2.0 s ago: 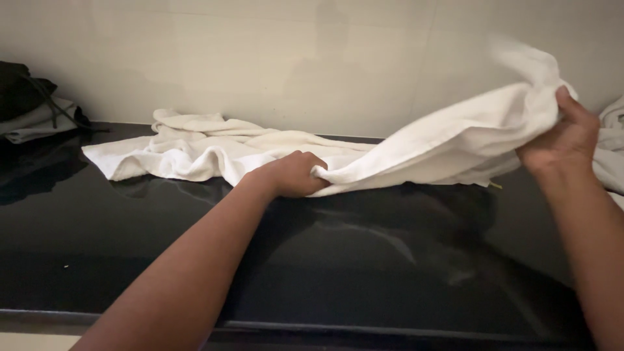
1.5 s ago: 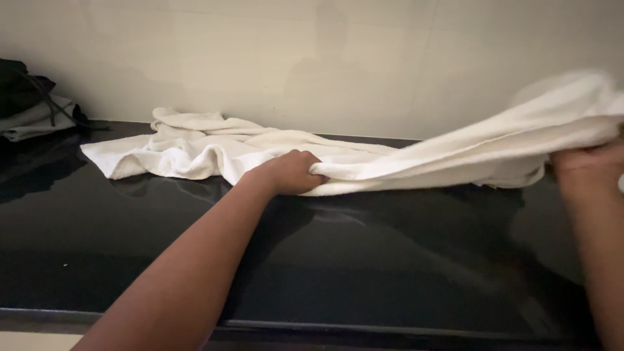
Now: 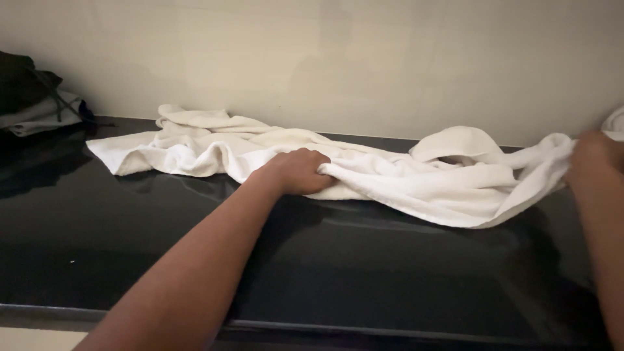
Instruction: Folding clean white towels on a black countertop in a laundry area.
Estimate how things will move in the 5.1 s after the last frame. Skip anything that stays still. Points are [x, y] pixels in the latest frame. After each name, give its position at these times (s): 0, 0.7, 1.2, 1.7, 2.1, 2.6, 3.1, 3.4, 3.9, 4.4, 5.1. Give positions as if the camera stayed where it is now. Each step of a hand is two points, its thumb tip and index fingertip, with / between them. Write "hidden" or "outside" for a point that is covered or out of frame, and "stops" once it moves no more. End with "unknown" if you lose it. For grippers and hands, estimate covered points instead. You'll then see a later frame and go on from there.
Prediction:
large white towel: [356, 172] [355, 173] [356, 174] [353, 168] [350, 170] [341, 176] [342, 174] [328, 173] [319, 172] [314, 171] [317, 188]
left hand: [335, 180]/[326, 176] [346, 172]/[335, 171] [328, 153]/[344, 146] [239, 124]/[250, 121] [298, 165]/[297, 167] [356, 169]/[345, 170] [339, 166]/[332, 164] [281, 170]/[288, 163] [117, 185]/[142, 169] [159, 168]/[159, 160] [170, 218]/[172, 203]
right hand: [586, 137]/[610, 142] [374, 191]/[369, 171] [404, 163]/[391, 155] [438, 165]/[425, 151] [410, 177]/[392, 157] [350, 189]/[349, 158] [357, 169]/[354, 165] [350, 181]/[346, 175] [333, 207]/[337, 202] [308, 214]/[319, 195] [235, 213]/[233, 206]

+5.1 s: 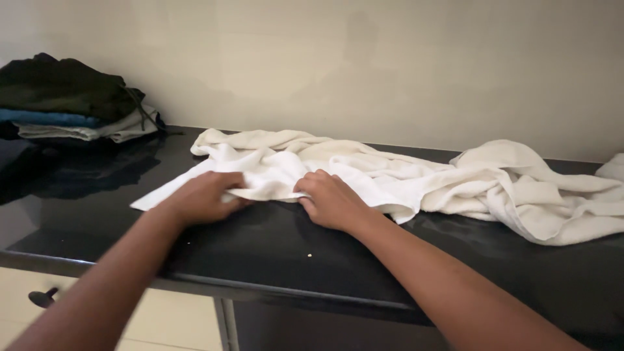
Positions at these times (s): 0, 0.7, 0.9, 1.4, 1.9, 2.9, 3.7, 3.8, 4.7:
large white towel: [375, 180] [343, 182] [339, 185] [329, 185] [339, 195] [353, 199] [354, 197] [354, 195] hidden
left hand: [246, 203]/[245, 190] [51, 190]/[72, 178] [44, 219]/[79, 194] [188, 215]/[189, 192] [181, 219]/[183, 192] [390, 240]/[398, 232] [365, 230]/[368, 224] [362, 228]/[364, 222] [372, 219]/[373, 239]
right hand: [301, 201]/[298, 195] [274, 237]/[280, 220] [278, 240]/[281, 229] [289, 238]/[279, 229] [431, 245]/[417, 233] [475, 250]/[455, 238] outside outside unknown

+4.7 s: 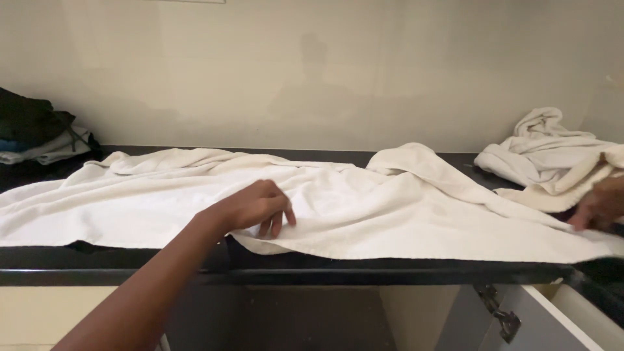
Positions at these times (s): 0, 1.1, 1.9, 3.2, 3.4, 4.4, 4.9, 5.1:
left hand: [286, 207]/[290, 225] [332, 181]/[318, 170] [330, 174]/[327, 162] [327, 191]/[330, 192] [325, 181]/[328, 172] [303, 114]/[293, 107] [298, 167]/[291, 158] [312, 169]/[302, 167]

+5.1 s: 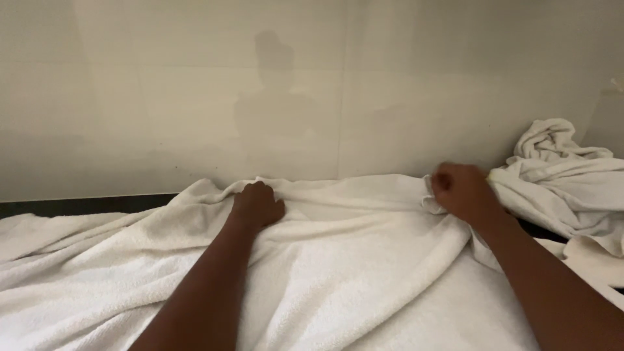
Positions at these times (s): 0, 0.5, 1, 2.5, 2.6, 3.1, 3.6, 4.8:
large white towel: [278, 273] [287, 262] [296, 264] [306, 253] [309, 252] [308, 246] [292, 249] [298, 257]
left hand: [278, 200]/[267, 197] [280, 200]/[267, 186] [300, 203]/[284, 202] [362, 223]/[350, 201] [359, 223]/[349, 202] [333, 221]/[316, 198] [259, 203]/[225, 185] [302, 227]/[273, 201]
right hand: [434, 184]/[440, 185] [437, 189]/[446, 190] [528, 207]/[531, 209] [454, 189]/[461, 191] [463, 187]/[467, 191] [462, 187]/[451, 168] [422, 181]/[416, 171] [481, 217]/[484, 200]

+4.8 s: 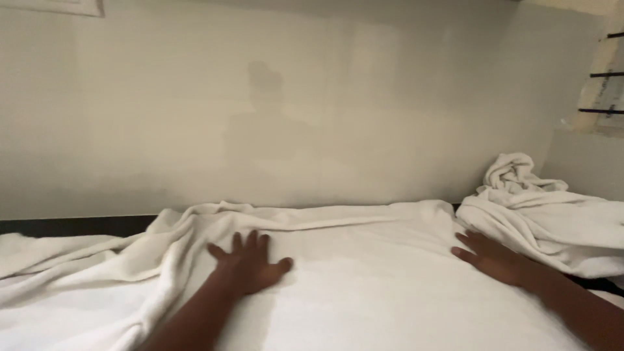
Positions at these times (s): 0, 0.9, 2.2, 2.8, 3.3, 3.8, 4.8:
large white towel: [283, 291] [203, 292] [169, 292] [149, 297] [149, 297] [157, 299] [171, 330]
left hand: [289, 262]/[261, 235] [41, 262]/[30, 239] outside outside outside outside outside
right hand: [454, 251]/[456, 234] [219, 221]/[219, 213] [202, 246]/[216, 223] [204, 248]/[215, 222] [205, 246]/[215, 221] [202, 246]/[213, 221] [260, 288]/[274, 265]

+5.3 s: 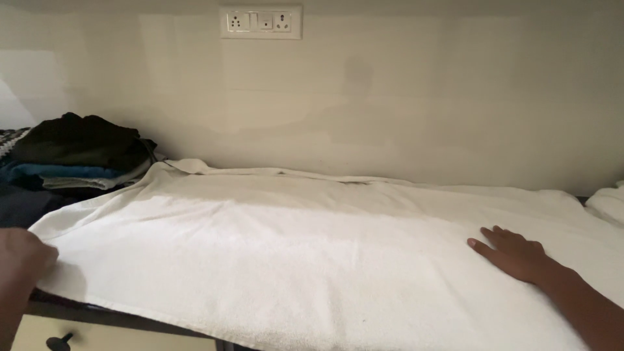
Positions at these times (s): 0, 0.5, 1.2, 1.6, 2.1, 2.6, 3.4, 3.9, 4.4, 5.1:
large white towel: [336, 258] [337, 258] [354, 256] [360, 258] [363, 259] [363, 255] [364, 253] [364, 253] [364, 254] [369, 254]
left hand: [44, 267]/[39, 262] [56, 252]/[41, 256] [215, 227]/[215, 228] [213, 208]/[217, 194] [256, 220]/[251, 222] [253, 217]/[250, 218] [251, 217]/[248, 217] [250, 217]/[247, 217] [242, 211]/[247, 198] [276, 224]/[269, 210]
right hand: [472, 247]/[486, 231] [469, 243]/[483, 229] [471, 241]/[486, 226] [472, 242]/[486, 228] [472, 241]/[486, 226] [475, 235]/[490, 223] [481, 234]/[495, 226] stops

